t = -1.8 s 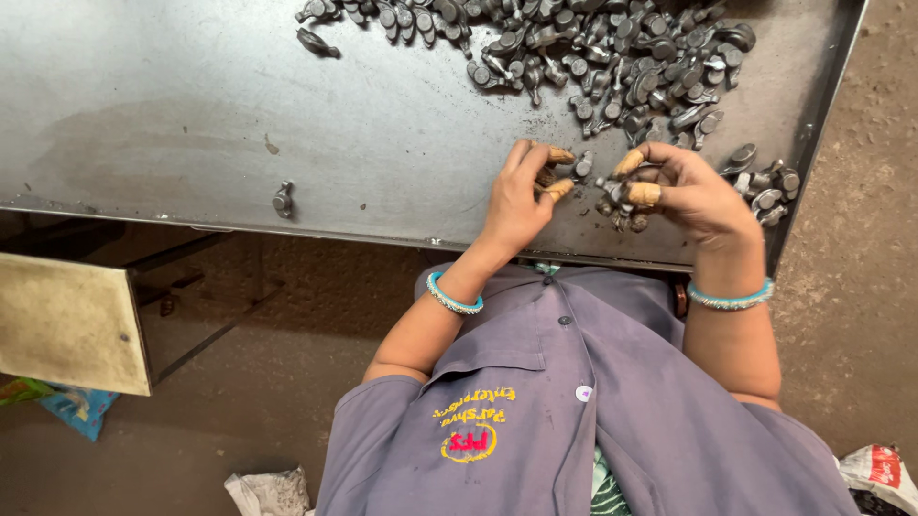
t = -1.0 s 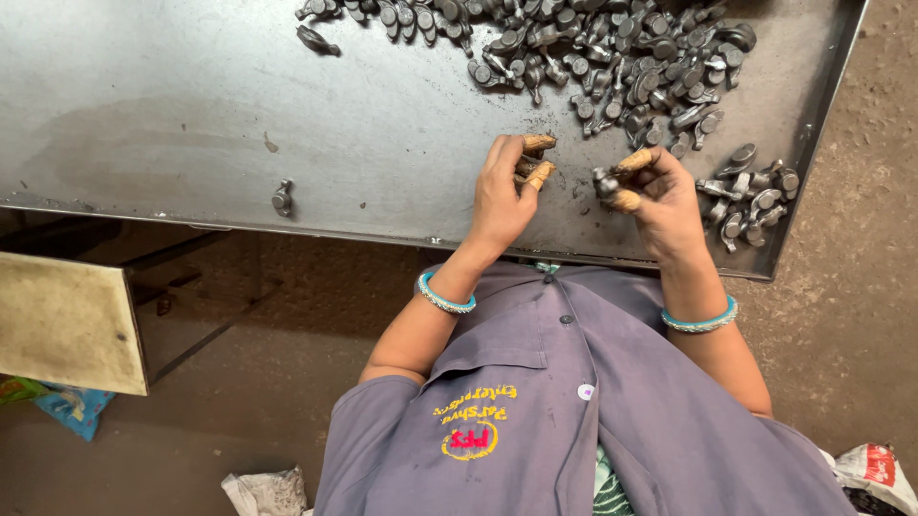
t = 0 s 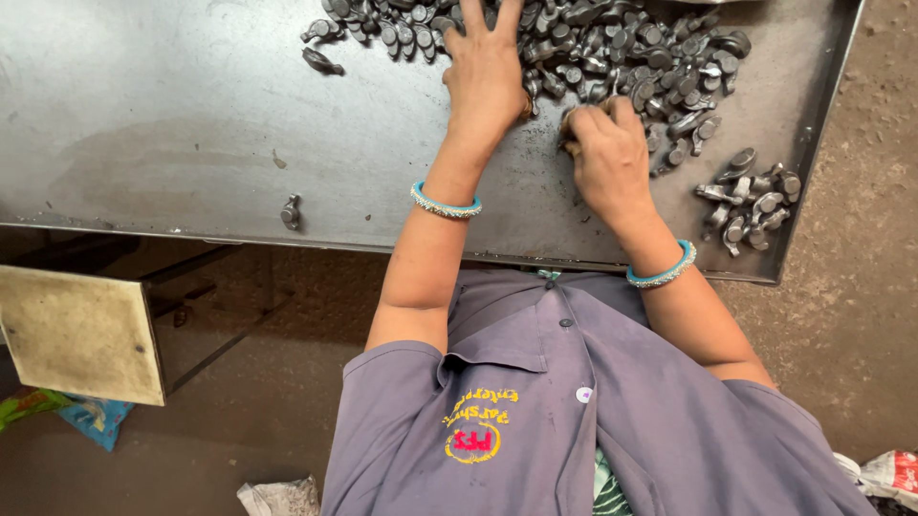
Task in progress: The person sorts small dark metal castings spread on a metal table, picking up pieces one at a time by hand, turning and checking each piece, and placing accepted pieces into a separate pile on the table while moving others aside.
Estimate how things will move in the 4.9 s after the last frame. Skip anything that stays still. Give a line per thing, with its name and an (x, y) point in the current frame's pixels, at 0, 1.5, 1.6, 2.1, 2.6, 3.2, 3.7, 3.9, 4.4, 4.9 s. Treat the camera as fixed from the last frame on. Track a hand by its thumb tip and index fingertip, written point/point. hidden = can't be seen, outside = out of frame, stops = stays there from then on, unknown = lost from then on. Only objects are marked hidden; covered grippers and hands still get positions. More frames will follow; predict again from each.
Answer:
handful of dark metal castings: hidden (602, 226) (606, 219) (612, 207) (619, 194) (601, 196) (587, 197) (599, 199) (610, 196) (621, 193)
left hand: (507, 90)/outside (574, 208)/(574, 192) (572, 208)/(566, 188) (541, 189)/(528, 154) (546, 170)/(545, 142) (532, 156)/(531, 144) (547, 173)/(553, 168) (539, 188)/(539, 171) (539, 209)/(530, 153) (555, 202)/(544, 154)
right hand: (573, 143)/(571, 126) (605, 206)/(605, 195) (605, 207)/(607, 193) (596, 174)/(592, 153) (633, 179)/(625, 166) (615, 147)/(613, 128) (574, 200)/(582, 173) (588, 206)/(593, 181) (575, 201)/(573, 168) (642, 181)/(630, 164)

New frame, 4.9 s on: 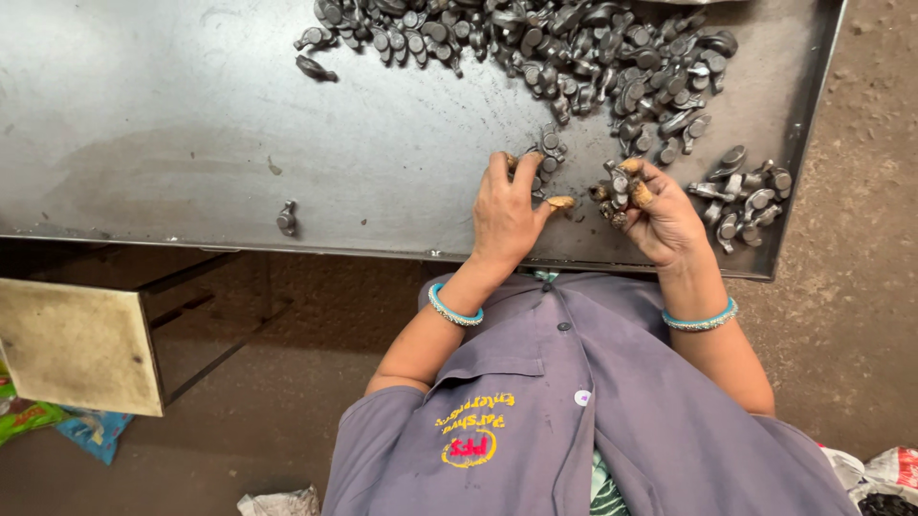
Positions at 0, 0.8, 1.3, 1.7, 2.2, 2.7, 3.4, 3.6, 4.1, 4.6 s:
handful of dark metal castings: hidden hidden (568, 178) (576, 207) (599, 197) (622, 187) (672, 109) hidden hidden hidden
handful of dark metal castings: hidden hidden hidden hidden hidden hidden hidden (572, 192) (585, 203) (611, 212)
left hand: (550, 203)/(538, 156) (528, 185)/(507, 155) (546, 189)/(535, 162) (556, 201)/(555, 183) (536, 189)/(524, 162) (537, 200)/(533, 171) (534, 202)/(528, 176) (532, 198)/(524, 175) (539, 206)/(542, 176) (555, 207)/(560, 182)
right hand: (636, 181)/(623, 164) (665, 169)/(694, 105) (592, 195)/(594, 144) (587, 211)/(585, 192) (604, 178)/(594, 150) (620, 193)/(629, 170) (643, 145)/(649, 120) (577, 202)/(580, 166) (590, 216)/(603, 195) (623, 201)/(607, 186)

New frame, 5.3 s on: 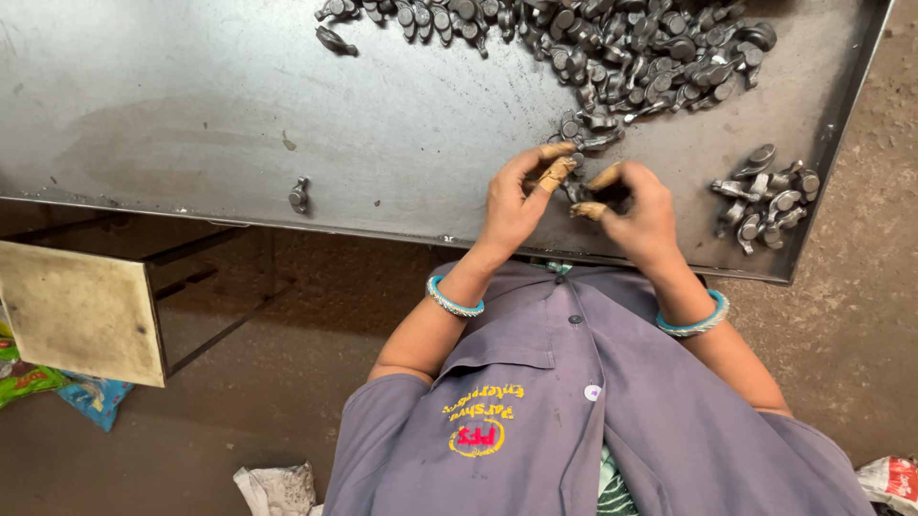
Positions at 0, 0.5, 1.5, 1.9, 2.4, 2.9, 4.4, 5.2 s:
handful of dark metal castings: (579, 193) (601, 202) (613, 169) (609, 198) (657, 92) hidden hidden hidden
left hand: (561, 170)/(566, 148) (581, 178)/(589, 163) (580, 197)/(577, 154) (575, 188)/(577, 176) (553, 169)/(552, 158) (562, 171)/(561, 142) (548, 174)/(536, 162) (536, 154)/(530, 141)
right hand: (586, 206)/(601, 185) (617, 188)/(606, 182) (631, 176)/(650, 142) (619, 187)/(611, 169) (646, 105)/(670, 73) (625, 163)/(637, 136) (632, 156)/(638, 140) (651, 155)/(638, 136)

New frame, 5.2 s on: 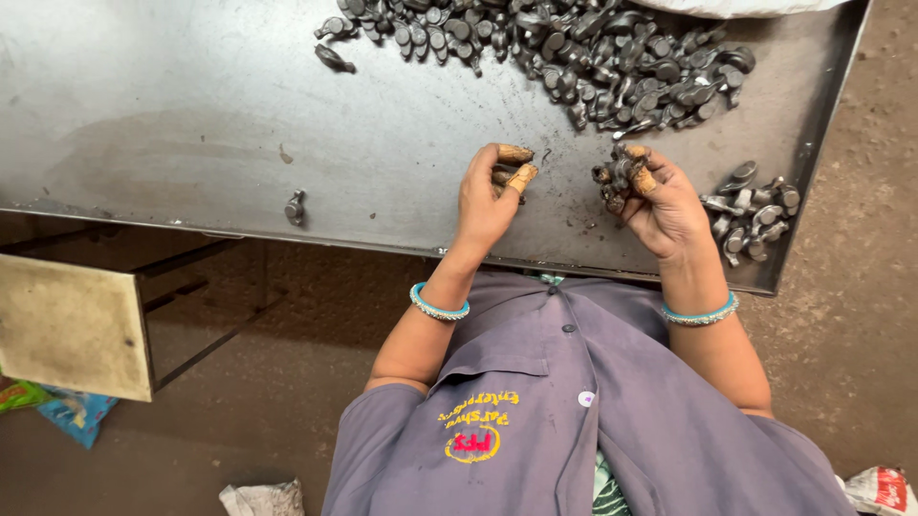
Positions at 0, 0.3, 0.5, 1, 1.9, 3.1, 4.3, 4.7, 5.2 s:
heap of dark metal castings: (622, 66) (622, 66) (622, 66) (539, 20) (573, 51) (571, 86) (561, 79) (572, 88) (553, 92)
handful of dark metal castings: (618, 176) (614, 194) (687, 114) hidden hidden hidden hidden hidden hidden
left hand: (528, 169)/(522, 156) (534, 169)/(524, 155) (541, 169)/(527, 144) outside (529, 138)/(480, 48) (509, 57)/(488, 44) (414, 47)/outside (456, 129)/(398, 55) (459, 241)/(410, 146)
right hand: (640, 170)/(627, 152) (632, 183)/(623, 167) (681, 137)/(694, 107) (659, 216)/(684, 194) (655, 239)/(667, 223) (668, 221)/(683, 225) (666, 211)/(680, 211) (673, 215)/(679, 214) (539, 235)/(544, 175)

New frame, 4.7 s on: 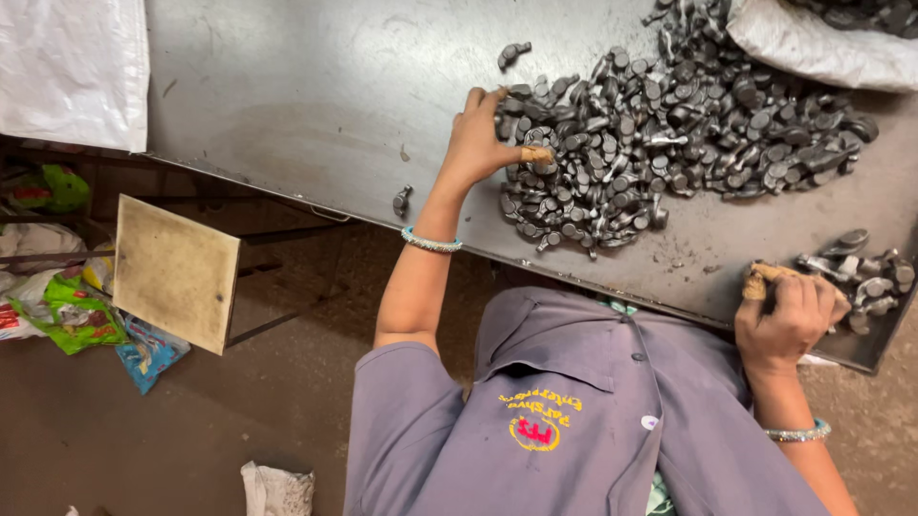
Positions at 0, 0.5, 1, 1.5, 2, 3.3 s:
heap of dark metal castings: (674, 136) (654, 138) (670, 132) (684, 126) stops
left hand: (553, 157)/(513, 86) (531, 263)/(506, 167) (592, 232)/(580, 149) (602, 234)/(592, 156) (605, 266)/(603, 245) (648, 238)/(641, 200)
right hand: (759, 278)/(765, 279) (613, 271)/(631, 213) (644, 257)/(656, 208) (665, 242)/(686, 214) (686, 237)/(707, 219) (694, 230)/(716, 205)

